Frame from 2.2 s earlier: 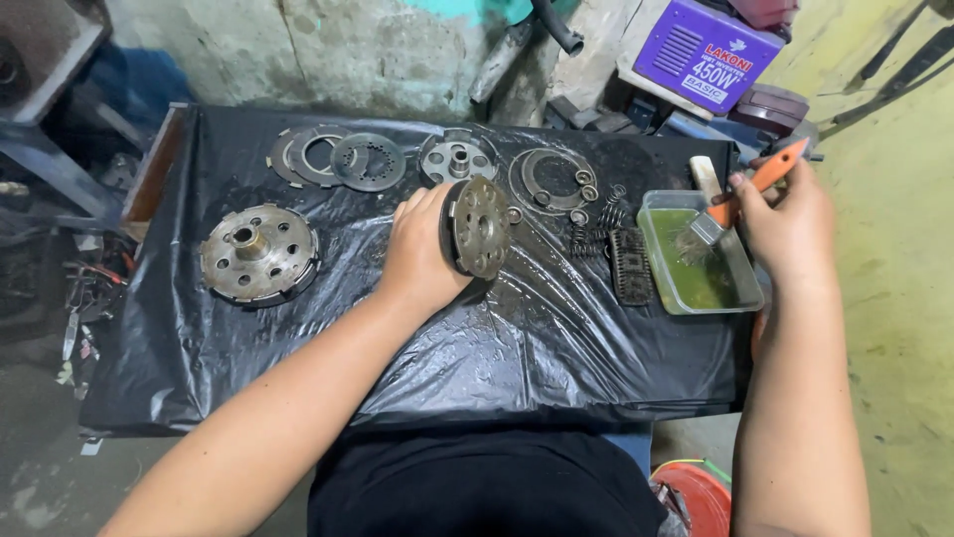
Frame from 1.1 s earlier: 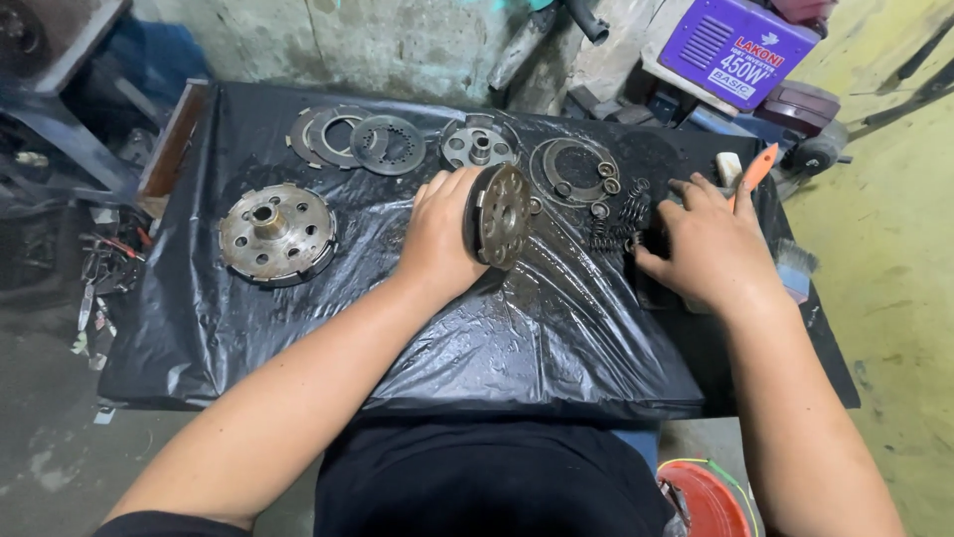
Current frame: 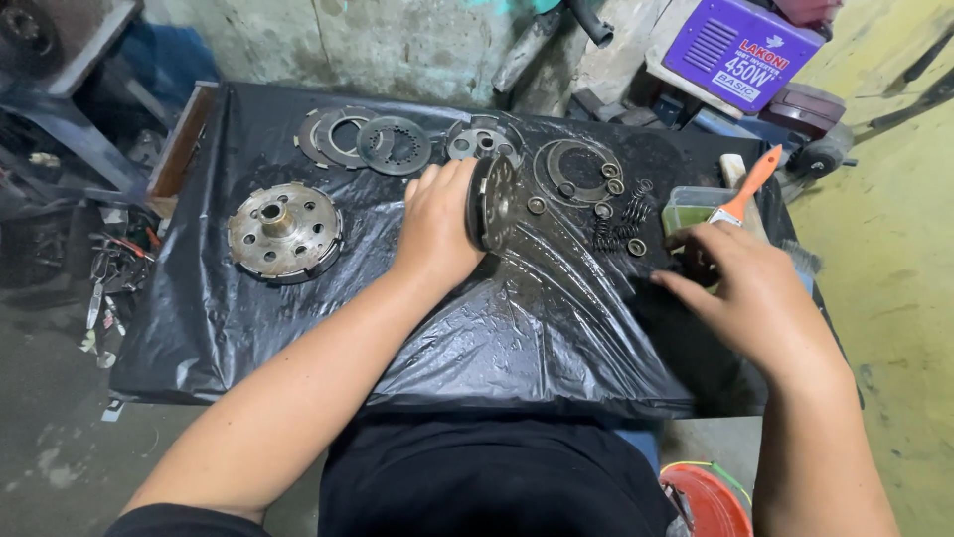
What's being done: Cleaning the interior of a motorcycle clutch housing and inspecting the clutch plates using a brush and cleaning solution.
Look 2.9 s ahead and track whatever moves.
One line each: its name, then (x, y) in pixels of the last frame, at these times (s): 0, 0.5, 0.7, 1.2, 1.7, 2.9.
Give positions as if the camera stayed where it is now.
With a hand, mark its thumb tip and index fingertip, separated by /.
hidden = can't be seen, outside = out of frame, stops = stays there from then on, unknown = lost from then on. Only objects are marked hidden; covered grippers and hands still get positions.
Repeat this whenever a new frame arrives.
round metal clutch assembly with dark rim: (492, 204) (497, 211) (500, 212) (502, 213) (496, 203) (483, 187)
dark rectangular scrub brush: (686, 268) (669, 287) (666, 296) (639, 227) (607, 172) (552, 238)
right hand: (658, 277)/(676, 248) (650, 305)/(668, 267) (649, 313)/(666, 284) (613, 239)/(644, 214) (595, 174)/(593, 158) (550, 260)/(540, 216)

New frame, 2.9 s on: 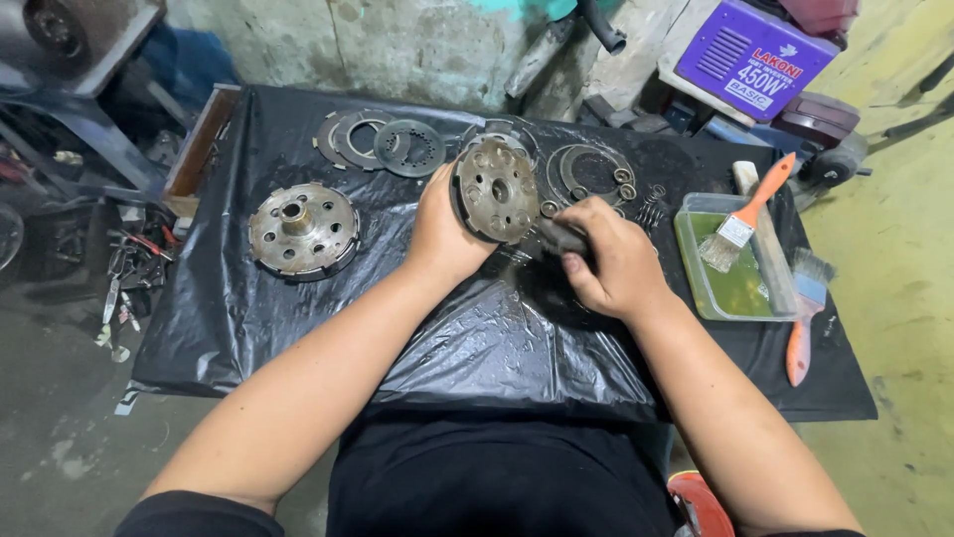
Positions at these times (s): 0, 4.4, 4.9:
round metal clutch assembly with dark rim: (496, 189) (508, 205) (511, 208)
dark rectangular scrub brush: (565, 239) (568, 209) (561, 229)
left hand: (522, 202)/(501, 175) (537, 219)/(517, 185) (543, 225)/(523, 191)
right hand: (561, 262)/(551, 219) (554, 223)/(557, 192) (545, 243)/(548, 207)

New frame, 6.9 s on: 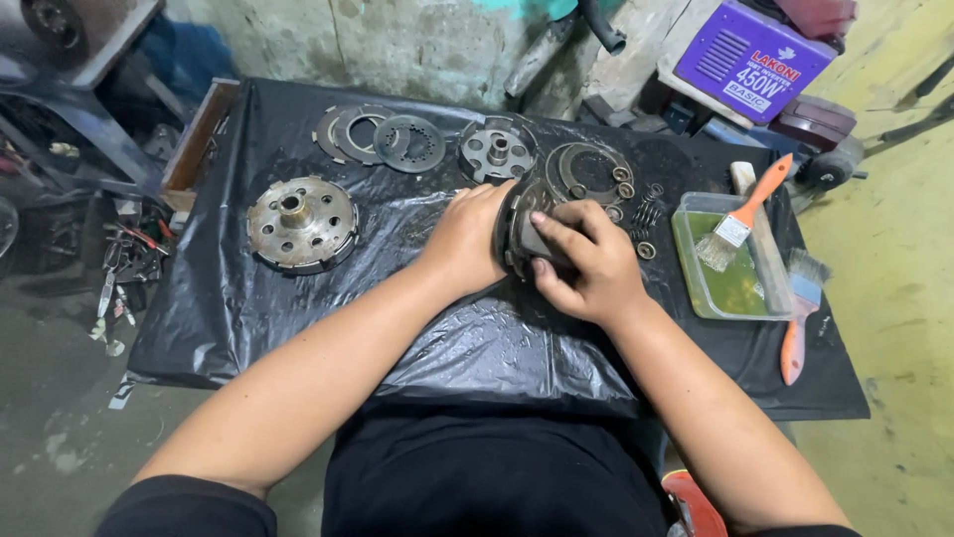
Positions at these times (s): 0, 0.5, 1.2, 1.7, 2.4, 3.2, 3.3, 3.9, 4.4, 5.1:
dark rectangular scrub brush: (549, 239) (555, 222) (553, 237) (565, 216) (574, 214) (607, 191) (595, 203) (576, 213) (572, 219) (550, 255)
right hand: (540, 253)/(538, 212) (545, 240)/(544, 198) (543, 251)/(544, 207) (556, 227)/(560, 189) (564, 226)/(569, 188) (594, 204)/(606, 170) (584, 219)/(592, 183) (566, 230)/(561, 196) (560, 231)/(560, 192) (539, 270)/(537, 234)

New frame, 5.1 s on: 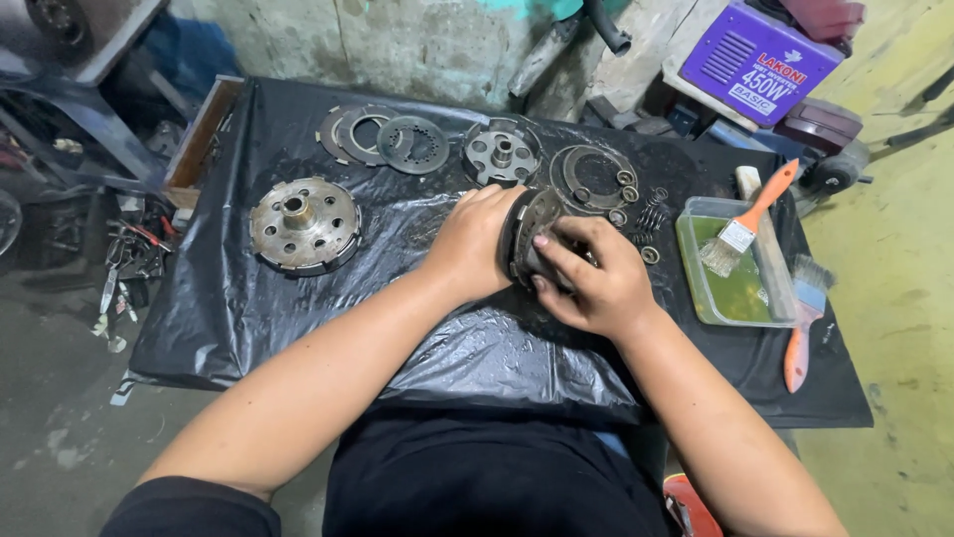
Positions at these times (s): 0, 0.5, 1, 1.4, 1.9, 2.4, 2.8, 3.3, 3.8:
dark rectangular scrub brush: (552, 260) (556, 260) (561, 251) (556, 259) (565, 237) (563, 242) (553, 254) (568, 239) (570, 237)
right hand: (541, 274)/(539, 238) (543, 274)/(542, 236) (547, 264)/(548, 227) (542, 272)/(542, 234) (548, 249)/(553, 212) (547, 254)/(549, 217) (541, 265)/(540, 229) (551, 251)/(555, 213) (551, 248)/(556, 212)

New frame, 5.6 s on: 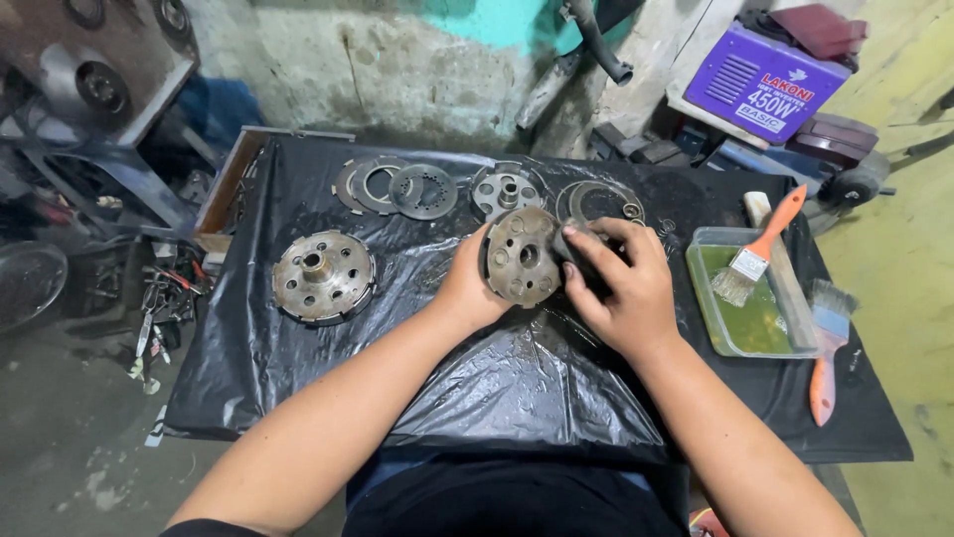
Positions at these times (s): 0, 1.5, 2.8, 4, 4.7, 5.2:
round metal clutch assembly with dark rim: (523, 257) (527, 255) (515, 246) (527, 259) (533, 273) (533, 278)
dark rectangular scrub brush: (581, 254) (573, 274) (582, 273) (595, 258) (596, 263) (590, 258)
left hand: (556, 276)/(547, 229) (555, 273)/(546, 228) (551, 281)/(545, 237) (551, 283)/(544, 241) (555, 294)/(550, 247) (555, 298)/(549, 248)
right hand: (568, 265)/(567, 233) (561, 285)/(556, 257) (569, 284)/(568, 255) (580, 268)/(583, 239) stops

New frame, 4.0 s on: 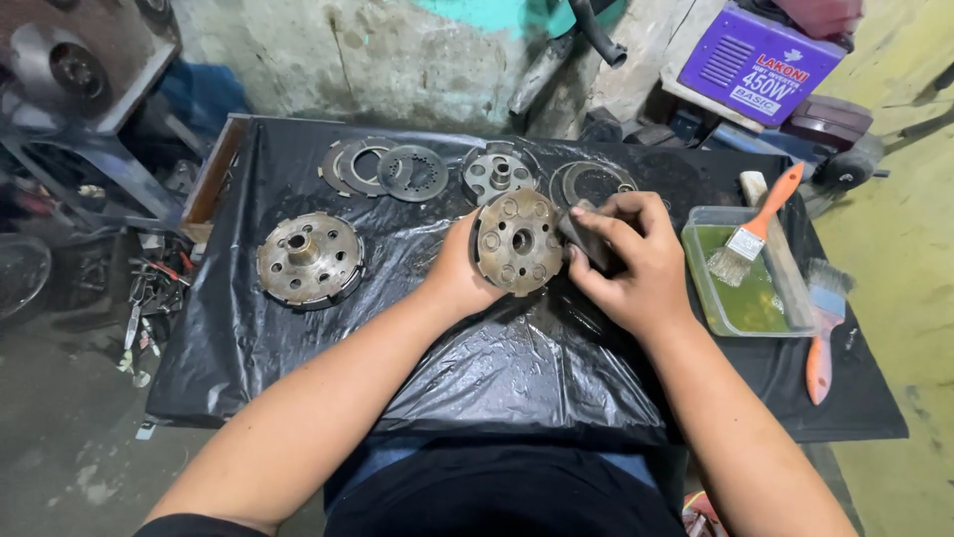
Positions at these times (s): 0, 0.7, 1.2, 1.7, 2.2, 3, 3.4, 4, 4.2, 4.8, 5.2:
round metal clutch assembly with dark rim: (519, 242) (524, 256) (525, 260) (527, 260) (527, 262) (526, 254) (517, 239) (522, 247) (522, 244) (512, 237) (507, 238)
dark rectangular scrub brush: (587, 239) (589, 243) (582, 238) (585, 249) (595, 245) (596, 246) (563, 264) (558, 271) (564, 273) (575, 256) (579, 264)
left hand: (543, 266)/(536, 224) (547, 277)/(541, 229) (547, 281)/(540, 230) (548, 277)/(542, 234) (544, 274)/(537, 238) (522, 251)/(531, 218) (486, 232)/(514, 206) (494, 238)/(523, 214) (496, 231)/(520, 214) (522, 240)/(514, 209) (525, 241)/(514, 207)
right hand: (573, 249)/(575, 218) (571, 249)/(576, 221) (567, 245)/(571, 219) (568, 257)/(571, 232) (577, 249)/(581, 223) (582, 252)/(580, 219) (569, 286)/(544, 247) (566, 295)/(535, 256) (569, 293)/(539, 254) (563, 271)/(559, 228) (560, 279)/(570, 246)

